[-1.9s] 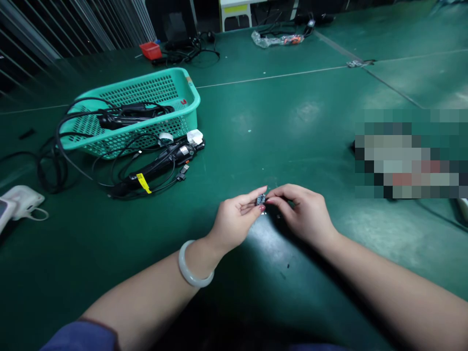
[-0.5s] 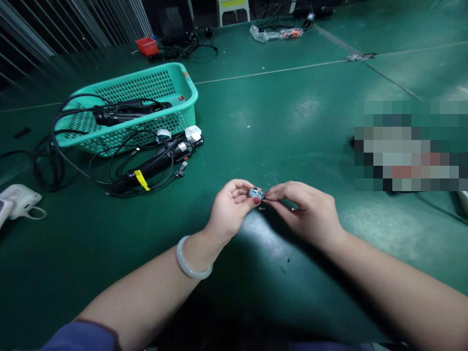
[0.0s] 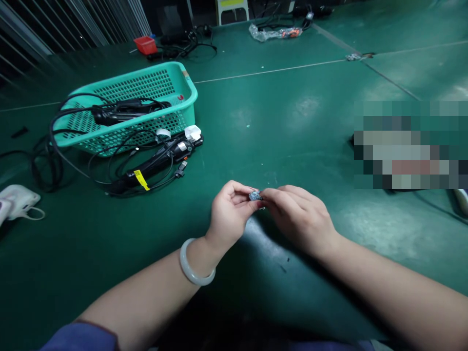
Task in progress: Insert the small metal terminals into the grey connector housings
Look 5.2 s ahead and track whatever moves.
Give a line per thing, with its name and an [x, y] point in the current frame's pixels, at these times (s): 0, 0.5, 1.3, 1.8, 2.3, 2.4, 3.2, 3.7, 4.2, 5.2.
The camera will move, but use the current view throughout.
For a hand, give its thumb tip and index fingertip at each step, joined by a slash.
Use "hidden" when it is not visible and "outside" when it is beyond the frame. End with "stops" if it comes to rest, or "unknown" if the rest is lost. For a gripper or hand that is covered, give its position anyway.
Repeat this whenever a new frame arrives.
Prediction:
grey connector housing: [255, 195] [246, 186] [263, 199] [259, 196] [253, 192] [251, 191] [253, 193] [260, 200] [255, 193] [253, 191]
rectangular slotted metal terminal: hidden hidden [280, 211] [280, 211] [280, 211] [280, 211] [280, 211] [280, 211] [280, 211] [272, 198]
tiny metal contact terminal: [261, 208] [260, 208] [270, 196] hidden hidden hidden hidden hidden hidden hidden
left hand: [269, 203]/[251, 194] [252, 187]/[240, 183] [269, 198]/[262, 189] [271, 199]/[260, 192] [256, 189]/[251, 186] [251, 188]/[250, 185] [250, 189]/[255, 185] [261, 195]/[265, 193] [254, 193]/[259, 183] [254, 194]/[256, 181]
right hand: [269, 201]/[260, 196] [263, 208]/[262, 208] [275, 193]/[270, 196] [266, 197]/[267, 203] [280, 208]/[277, 204] [290, 208]/[283, 207] [289, 192]/[282, 199] [277, 196]/[262, 205] [277, 204]/[274, 202] [279, 194]/[272, 190]

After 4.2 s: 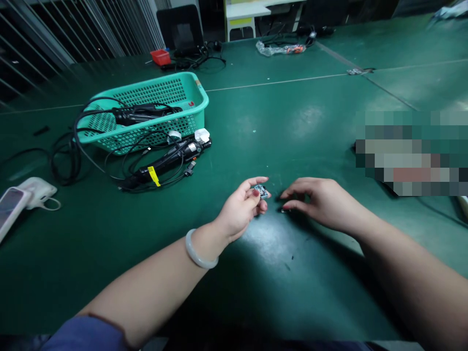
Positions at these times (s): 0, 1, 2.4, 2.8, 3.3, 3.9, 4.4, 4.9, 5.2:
grey connector housing: [261, 191] [260, 189] [264, 196] [264, 194] [243, 179] [163, 202] [204, 191] [253, 178] [244, 180]
rectangular slotted metal terminal: [284, 211] [277, 197] [270, 195] [269, 194] hidden hidden [278, 201] stops
left hand: [260, 191]/[265, 181] [260, 191]/[263, 179] [270, 202]/[268, 190] [269, 200]/[266, 187] [241, 182]/[242, 172] [169, 201]/[168, 194] [178, 198]/[185, 191] [253, 173]/[262, 167] [241, 177]/[247, 173]
right hand: [282, 203]/[280, 201] [285, 193]/[277, 190] [274, 193]/[271, 196] [277, 191]/[271, 193] [278, 186]/[273, 189] [279, 185]/[272, 187] [278, 186]/[271, 189] [276, 192]/[269, 191] [271, 199]/[263, 196]

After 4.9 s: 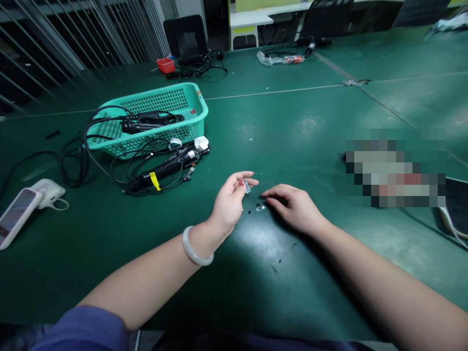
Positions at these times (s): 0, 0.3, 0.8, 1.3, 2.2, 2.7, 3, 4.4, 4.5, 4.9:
grey connector housing: [246, 185] [238, 187] [255, 196] [252, 192] [259, 198] [260, 200] [257, 197] [247, 189] [248, 190] [254, 196]
left hand: [246, 181]/[254, 175] [235, 184]/[242, 181] [255, 195]/[260, 186] [254, 192]/[256, 184] [257, 198]/[267, 185] [259, 201]/[268, 186] [260, 199]/[264, 187] [252, 193]/[249, 181] [252, 194]/[250, 183] [261, 202]/[257, 190]
right hand: [268, 198]/[262, 197] [264, 205]/[257, 202] [267, 195]/[261, 192] [265, 193]/[264, 193] [263, 196]/[262, 199] [262, 195]/[263, 198] [264, 192]/[260, 197] [258, 207]/[257, 209] [261, 204]/[259, 206] [264, 196]/[259, 197]

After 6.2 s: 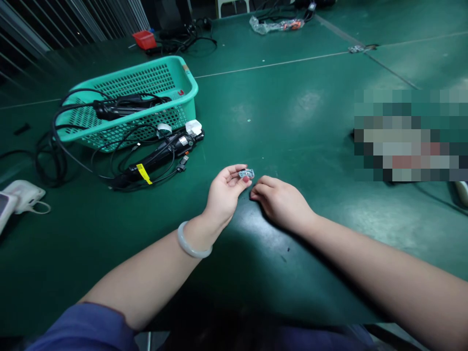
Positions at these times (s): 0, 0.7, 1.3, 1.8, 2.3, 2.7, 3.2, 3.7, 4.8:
grey connector housing: [246, 174] [264, 191] [249, 175] [252, 179] [259, 184] [255, 179] [259, 184] [258, 186] [162, 208]
rectangular slotted metal terminal: [273, 194] [273, 194] [273, 194] [271, 191] [269, 189] [268, 187] [274, 178] [262, 185] hidden
tiny metal contact terminal: [252, 196] [268, 188] hidden hidden hidden hidden hidden hidden hidden
left hand: [251, 176]/[245, 167] [269, 190]/[269, 179] [247, 175]/[245, 171] [259, 185]/[248, 177] [267, 192]/[254, 184] [260, 184]/[249, 178] [265, 190]/[253, 181] [266, 194]/[256, 184] [163, 206]/[160, 200]
right hand: [253, 194]/[253, 198] [271, 183]/[267, 191] [267, 191]/[263, 188] [269, 184]/[268, 185] [270, 184]/[269, 185] [273, 186]/[270, 185] [281, 175]/[281, 179] [268, 182]/[266, 186] [272, 175]/[269, 180]

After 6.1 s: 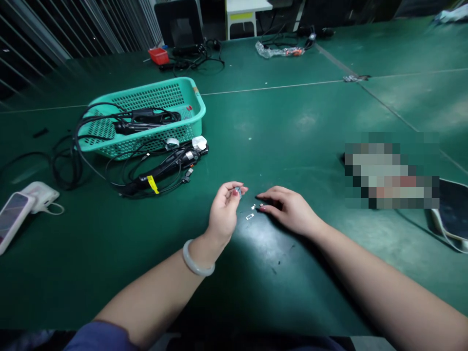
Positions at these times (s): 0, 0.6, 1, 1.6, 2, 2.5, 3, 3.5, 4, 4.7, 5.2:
grey connector housing: [238, 191] [243, 193] [245, 194] [247, 194] [252, 197] [257, 200] [257, 202] [254, 200] [253, 202] [242, 191] [244, 192]
left hand: [237, 189]/[241, 185] [246, 189]/[245, 187] [245, 190]/[245, 186] [250, 198]/[252, 186] [256, 203]/[255, 188] [261, 209]/[262, 192] [262, 210]/[262, 192] [262, 207]/[261, 193] [260, 208]/[260, 199] [246, 193]/[244, 184] [245, 194]/[247, 183]
right hand: [260, 206]/[255, 199] [258, 209]/[255, 213] [254, 212]/[251, 210] [258, 206]/[257, 208] [265, 200]/[258, 198] [261, 201]/[260, 201] [258, 200]/[262, 202] [259, 199]/[260, 203] [259, 204]/[257, 206] [261, 207]/[258, 205] [256, 205]/[253, 207]

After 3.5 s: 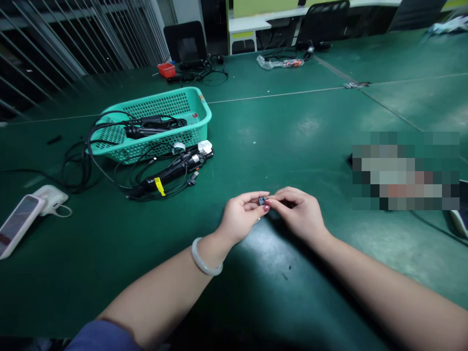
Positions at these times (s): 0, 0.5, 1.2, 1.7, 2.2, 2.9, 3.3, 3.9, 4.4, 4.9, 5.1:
grey connector housing: [262, 201] [261, 202] [249, 191] [251, 193] [261, 198] [265, 201] [257, 194] [255, 194] [261, 201] stops
tiny metal contact terminal: [261, 208] [261, 208] [261, 208] [261, 208] [261, 208] [261, 208] [261, 208] [265, 207] [272, 197] [267, 200] hidden
left hand: [271, 207]/[269, 194] [269, 208]/[268, 199] [254, 194]/[251, 185] [252, 195]/[254, 184] [266, 202]/[259, 193] [270, 204]/[259, 197] [260, 195]/[254, 192] [261, 196]/[255, 189] [272, 207]/[259, 197] [281, 214]/[260, 200] [277, 212]/[260, 199]
right hand: [267, 199]/[268, 203] [267, 203]/[265, 207] [268, 209]/[265, 207] [263, 206]/[260, 209] [276, 198]/[269, 197] [280, 197]/[275, 192] [270, 206]/[269, 210] [267, 206]/[267, 210] [277, 194]/[275, 198] [271, 198]/[269, 202] [272, 199]/[267, 201]

